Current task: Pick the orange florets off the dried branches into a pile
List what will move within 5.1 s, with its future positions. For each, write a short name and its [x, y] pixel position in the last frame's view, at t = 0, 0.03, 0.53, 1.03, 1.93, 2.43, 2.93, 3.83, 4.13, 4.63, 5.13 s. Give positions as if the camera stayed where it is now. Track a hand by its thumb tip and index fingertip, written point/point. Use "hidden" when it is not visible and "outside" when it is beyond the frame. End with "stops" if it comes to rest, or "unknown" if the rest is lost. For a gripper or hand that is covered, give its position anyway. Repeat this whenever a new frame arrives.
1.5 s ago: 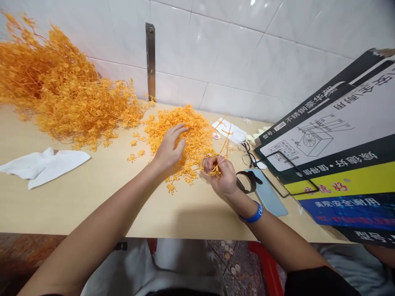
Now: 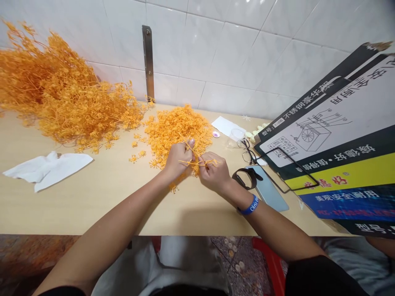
orange branch with few florets: [199, 162] [199, 162] [202, 161] [212, 176] [213, 157] [220, 161] [230, 147] [221, 147] [219, 149] [214, 150] [213, 152]
left hand: [195, 140]/[192, 155] [195, 140]/[193, 155] [208, 149]/[207, 147] [171, 126]/[176, 136] [204, 149]/[204, 150] [200, 145]/[196, 154] [179, 136]/[183, 137] [180, 140]/[177, 146] [197, 149]/[193, 149] [202, 153]/[204, 150] [204, 152]/[203, 152]
right hand: [198, 159]/[200, 168] [199, 159]/[199, 167] [199, 161]/[193, 161] [203, 169]/[208, 182] [212, 154]/[206, 166] [212, 158]/[215, 172] [236, 133]/[231, 145] [213, 149]/[209, 142] [211, 150]/[210, 142] [206, 151]/[208, 146] [201, 159]/[201, 148]

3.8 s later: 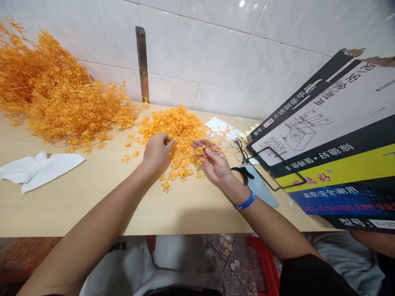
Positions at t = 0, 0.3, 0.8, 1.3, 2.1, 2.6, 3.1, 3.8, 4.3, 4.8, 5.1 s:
orange branch with few florets: [213, 146] [211, 148] [206, 150] [205, 151] [203, 151] [203, 159] [206, 148] [196, 152] [207, 147] [204, 146] [204, 148]
left hand: [174, 140]/[170, 146] [189, 148]/[186, 149] [195, 153]/[196, 150] [196, 151]/[196, 151] [199, 143]/[205, 149] [182, 132]/[187, 138] [201, 148]/[203, 140] [188, 143]/[194, 151] [184, 136]/[180, 130] [204, 160]/[205, 136] [198, 152]/[208, 146]
right hand: [205, 148]/[202, 142] [203, 149]/[202, 142] [198, 150]/[201, 145] [193, 158]/[194, 147] [196, 157]/[197, 170] [198, 160]/[198, 172] [197, 153]/[200, 161] [193, 158]/[195, 169] [206, 149]/[196, 152] [204, 148]/[193, 153] [204, 152]/[192, 158]

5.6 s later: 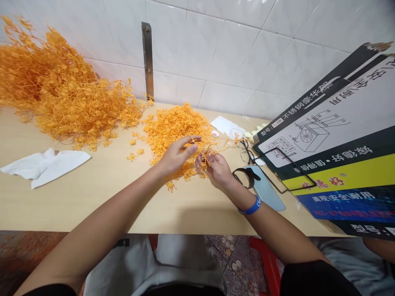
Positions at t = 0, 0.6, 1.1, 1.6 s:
orange branch with few florets: [208, 153] [210, 151] [233, 150] hidden
left hand: [198, 144]/[200, 140] [201, 157]/[205, 150] [202, 149]/[202, 152] outside
right hand: [207, 153]/[201, 163] [200, 158]/[200, 155] [219, 147]/[219, 154] unknown

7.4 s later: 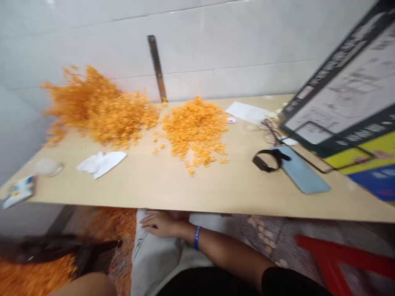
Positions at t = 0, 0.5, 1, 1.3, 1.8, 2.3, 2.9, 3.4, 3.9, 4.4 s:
orange branch full of florets: hidden hidden hidden [110, 132] [29, 34] [127, 166] [114, 175] [87, 199] [92, 180] [94, 178]
right hand: [143, 228]/[139, 229] [141, 232]/[136, 233] [142, 233]/[135, 238] [141, 233]/[134, 237] [142, 229]/[135, 233] [169, 256]/[153, 264] [164, 175]/[154, 166] [161, 152]/[164, 150] [149, 185]/[142, 174] [153, 143]/[155, 139]

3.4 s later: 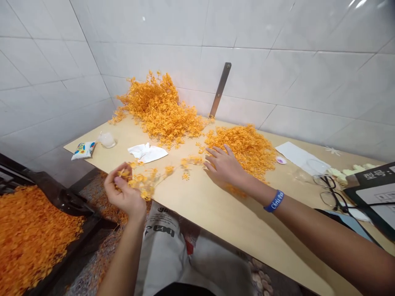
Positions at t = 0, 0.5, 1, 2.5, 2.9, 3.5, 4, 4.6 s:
orange branch full of florets: [144, 180] [143, 163] [146, 159] [154, 153] [159, 154] [163, 172] [205, 189] [205, 188]
left hand: [117, 176]/[119, 171] [139, 171]/[142, 161] [149, 171]/[151, 160] [157, 172]/[164, 168] [157, 173]/[164, 168] [155, 171]/[159, 165] [184, 169]/[188, 170] [193, 181]/[193, 173]
right hand: [206, 163]/[205, 161] [186, 189]/[180, 175] [196, 151]/[197, 148] [221, 118]/[222, 122] unknown

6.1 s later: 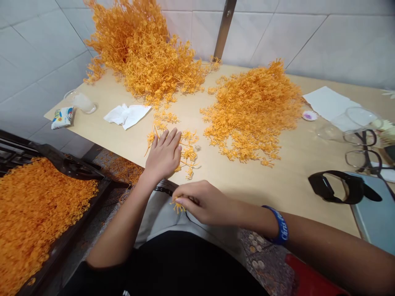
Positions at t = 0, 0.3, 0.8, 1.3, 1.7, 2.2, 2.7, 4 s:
small orange floret: [180, 205] [203, 160] [181, 194] [184, 200] hidden hidden hidden hidden
left hand: [180, 146]/[181, 132] [180, 146]/[181, 132] [181, 146]/[180, 132] [181, 146]/[181, 132] [181, 147]/[181, 132] [187, 151]/[182, 133] [192, 160]/[185, 134] [179, 153]/[182, 133]
right hand: [178, 204]/[175, 214] [185, 170]/[176, 184] [178, 191]/[174, 197] [179, 201]/[181, 199] [193, 154]/[175, 162] [199, 144]/[202, 136] [192, 151]/[190, 141] [190, 164]/[184, 163]

